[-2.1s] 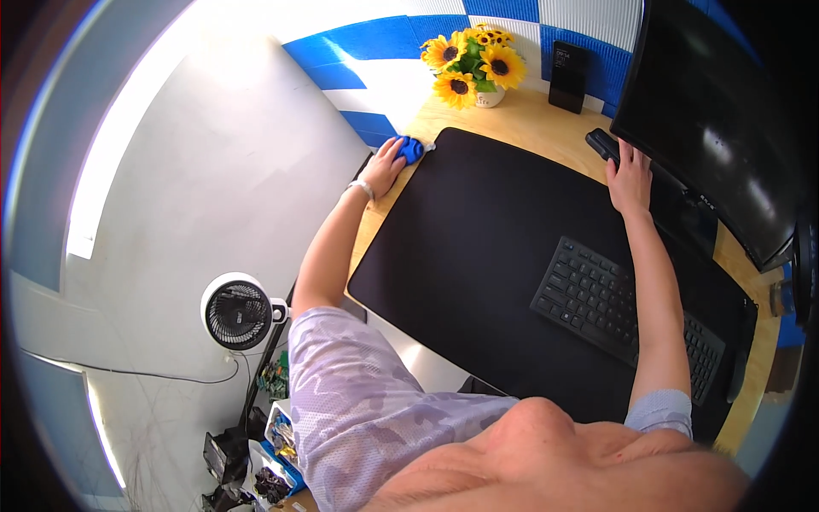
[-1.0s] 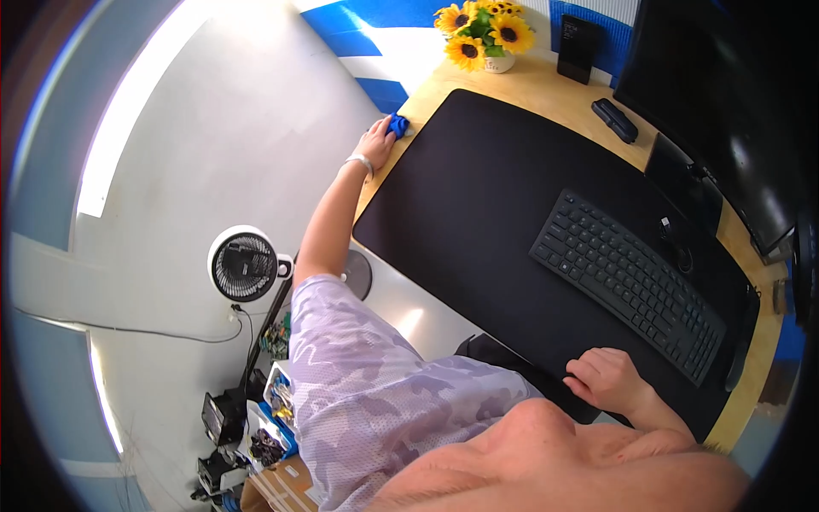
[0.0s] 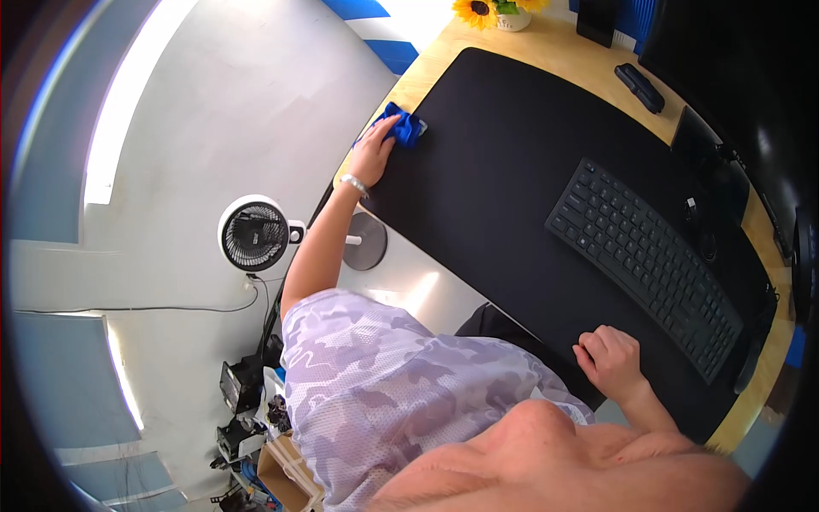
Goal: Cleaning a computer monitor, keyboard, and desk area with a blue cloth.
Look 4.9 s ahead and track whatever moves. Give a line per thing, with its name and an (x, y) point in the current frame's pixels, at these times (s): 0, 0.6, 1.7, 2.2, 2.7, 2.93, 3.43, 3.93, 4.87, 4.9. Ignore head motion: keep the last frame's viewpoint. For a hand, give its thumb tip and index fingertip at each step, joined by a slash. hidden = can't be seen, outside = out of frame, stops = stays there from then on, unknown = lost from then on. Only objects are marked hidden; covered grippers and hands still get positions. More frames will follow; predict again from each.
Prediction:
blue cloth: (402, 127) (393, 147) (504, 65) (624, 130) (448, 72) (428, 124) (523, 166) (562, 114) (581, 297) (589, 303)
left hand: (396, 139)/(400, 117) (391, 164)/(387, 139) (502, 78)/(502, 55) (614, 147)/(632, 127) (442, 82)/(439, 61) (422, 140)/(423, 113) (512, 191)/(530, 159) (560, 134)/(569, 105) (566, 334)/(599, 305) (575, 343)/(611, 316)
right hand: (578, 347)/(587, 345) (579, 348)/(585, 345) (575, 355)/(580, 350) (574, 353)/(579, 349) (571, 352)/(577, 349) (572, 352)/(578, 348) (575, 352)/(581, 350) (578, 352)/(582, 348) (557, 371)/(552, 357) (552, 373)/(546, 359)

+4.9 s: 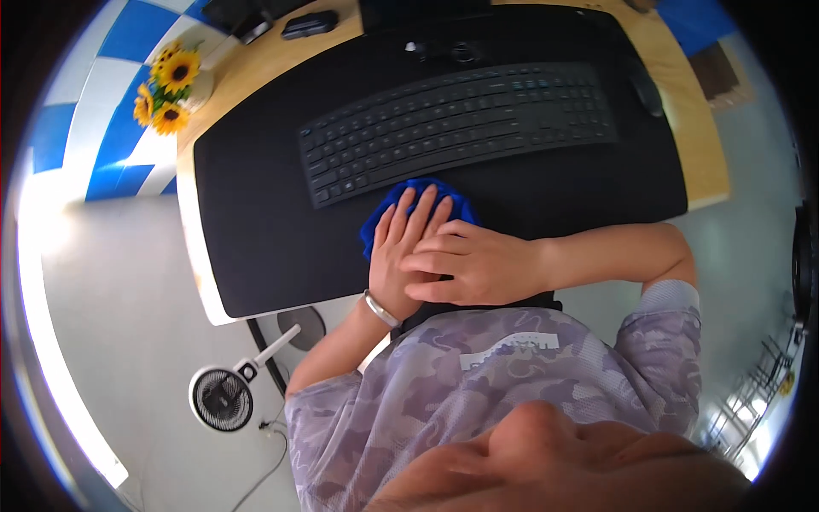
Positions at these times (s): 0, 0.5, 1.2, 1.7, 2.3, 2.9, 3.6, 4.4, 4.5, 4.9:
blue cloth: (417, 214) (524, 176) (577, 195) (666, 171) (661, 192) (581, 184) (648, 161) (651, 160) (648, 155) (610, 47)
left hand: (449, 251)/(450, 201) (482, 252)/(513, 219) (411, 195)/(394, 230) (431, 226)/(410, 237) (445, 230)/(423, 238) (434, 237)/(413, 245) (442, 229)/(423, 238) (448, 243)/(429, 244) stops
right hand: (442, 297)/(418, 293) (481, 266)/(453, 223) (523, 242)/(524, 216) (651, 149)/(661, 139) (649, 170)/(658, 165) (541, 216)/(546, 197) (648, 112)/(675, 89) (648, 177)/(647, 143) (646, 171)/(644, 137) (609, 53)/(605, 31)

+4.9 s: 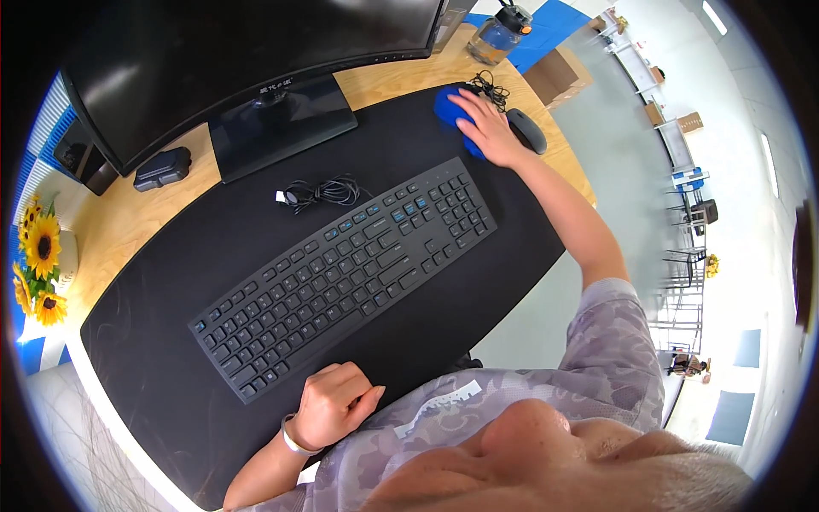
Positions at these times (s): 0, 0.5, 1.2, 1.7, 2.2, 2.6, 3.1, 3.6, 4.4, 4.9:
blue cloth: (458, 115) (432, 115) (417, 113) (526, 221) (526, 221) (526, 221) (526, 221) (527, 220) (444, 231) (454, 244)
black wired mouse: (527, 131) (527, 131) (527, 131) (527, 131) (524, 106) (516, 145) (488, 138) (495, 143) stops
right hand: (460, 123)/(453, 99) (434, 124)/(422, 102) (417, 117)/(410, 102) (523, 211)/(520, 191) (508, 114)/(530, 102) (506, 153)/(524, 129) (480, 153)/(497, 123) (523, 216)/(522, 202) (436, 240)/(428, 231) (445, 248)/(438, 237)

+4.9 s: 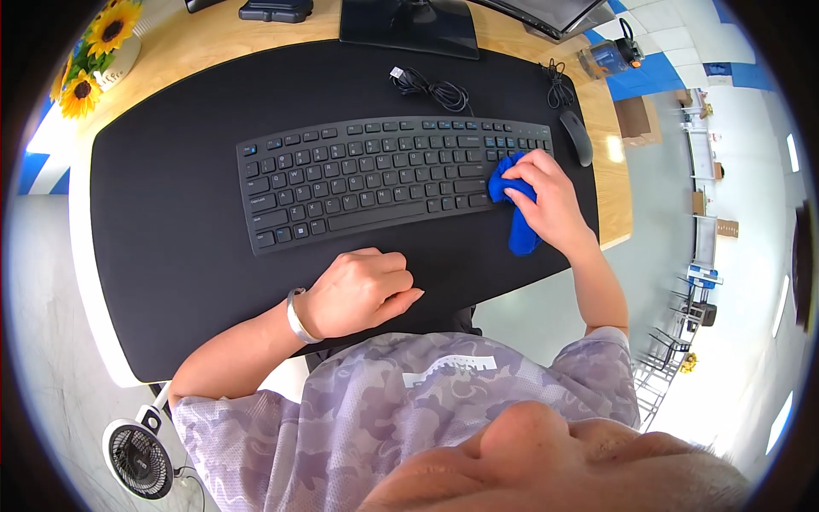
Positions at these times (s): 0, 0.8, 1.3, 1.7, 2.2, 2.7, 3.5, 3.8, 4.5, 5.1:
blue cloth: (514, 198) (537, 199) (539, 168) (534, 151) (566, 231) (535, 220) (394, 241) (282, 238) (368, 201) (484, 160)
black wired keyboard: (397, 175) (397, 175) (395, 162) (381, 144) (412, 224) (398, 227) (410, 225) (408, 229) (391, 232) (350, 220)
left hand: (413, 294)/(388, 295) (408, 293)/(388, 293) (278, 176)/(265, 139) (235, 150)/(237, 138) (257, 319)/(236, 300) (255, 316)/(270, 302) (315, 310)/(291, 306) (315, 313)/(292, 307) (297, 317)/(274, 303) (240, 295)/(218, 286)
right hand: (511, 194)/(511, 180) (534, 171)/(539, 159) (540, 133)/(544, 120) (557, 115)/(556, 104) (602, 214)/(600, 194) (538, 201)/(547, 179) (396, 260)/(362, 249) (285, 265)/(246, 247) (378, 225)/(347, 183) (491, 164)/(487, 135)

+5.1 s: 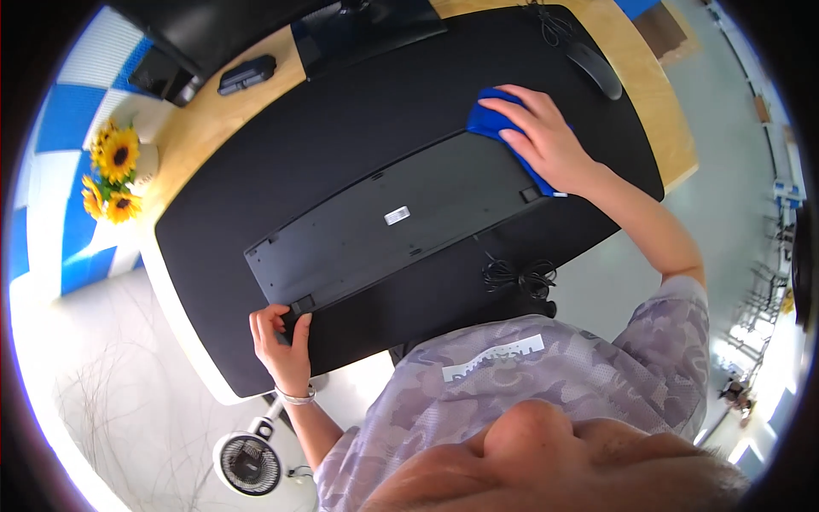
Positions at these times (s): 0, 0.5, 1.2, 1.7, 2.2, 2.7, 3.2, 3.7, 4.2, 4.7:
blue cloth: (504, 128) (513, 78) (468, 63) (494, 124) (488, 116) (506, 160) (511, 197) (466, 100) (451, 106) (377, 150)
black wired keyboard: (399, 224) (401, 198) (401, 198) (401, 198) (401, 198) (401, 198) (401, 198) (401, 198) (385, 199) (386, 202)
left hand: (307, 316)/(285, 313) (363, 230)/(365, 190) (449, 84)/(464, 39) (497, 141)/(500, 119) (489, 129)/(494, 107) (505, 168)/(510, 147) (502, 223)/(527, 205) (473, 100)/(467, 82) (464, 111)/(449, 85) (387, 154)/(368, 133)
right hand: (507, 132)/(489, 104) (539, 42)/(496, 32) (534, 39)/(489, 30) (491, 76)/(472, 92) (498, 66)/(472, 87) (500, 66)/(467, 87) (500, 68)/(473, 89) (499, 69)/(473, 85) (491, 177)/(464, 77) (486, 154)/(460, 88)

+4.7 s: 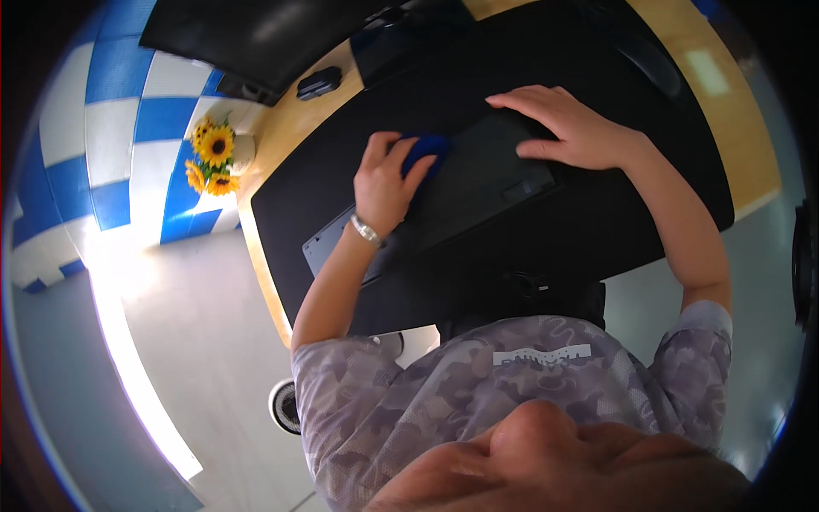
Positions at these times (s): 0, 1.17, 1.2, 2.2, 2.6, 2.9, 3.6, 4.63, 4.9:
blue cloth: (422, 155) (449, 219) (436, 227) (493, 182) (448, 217) (434, 227) (413, 232) (354, 285) (354, 288)
black wired keyboard: (433, 201) (404, 225) (403, 226) (403, 207) (392, 211) (393, 209) (380, 225) (394, 223) (394, 221)
left hand: (430, 158)/(414, 139) (487, 238)/(495, 227) (473, 245)/(481, 234) (504, 202)/(510, 182) (482, 229)/(492, 209) (451, 243)/(456, 220) (460, 234)/(452, 224) (373, 287)/(356, 278) (370, 288)/(354, 280)
right hand: (526, 160)/(495, 94) (533, 142)/(504, 104) (534, 142)/(506, 103) (558, 182)/(499, 109) (548, 187)/(489, 118) (551, 188)/(495, 120) (533, 194)/(482, 132) (539, 191)/(477, 123) (534, 201)/(480, 122)

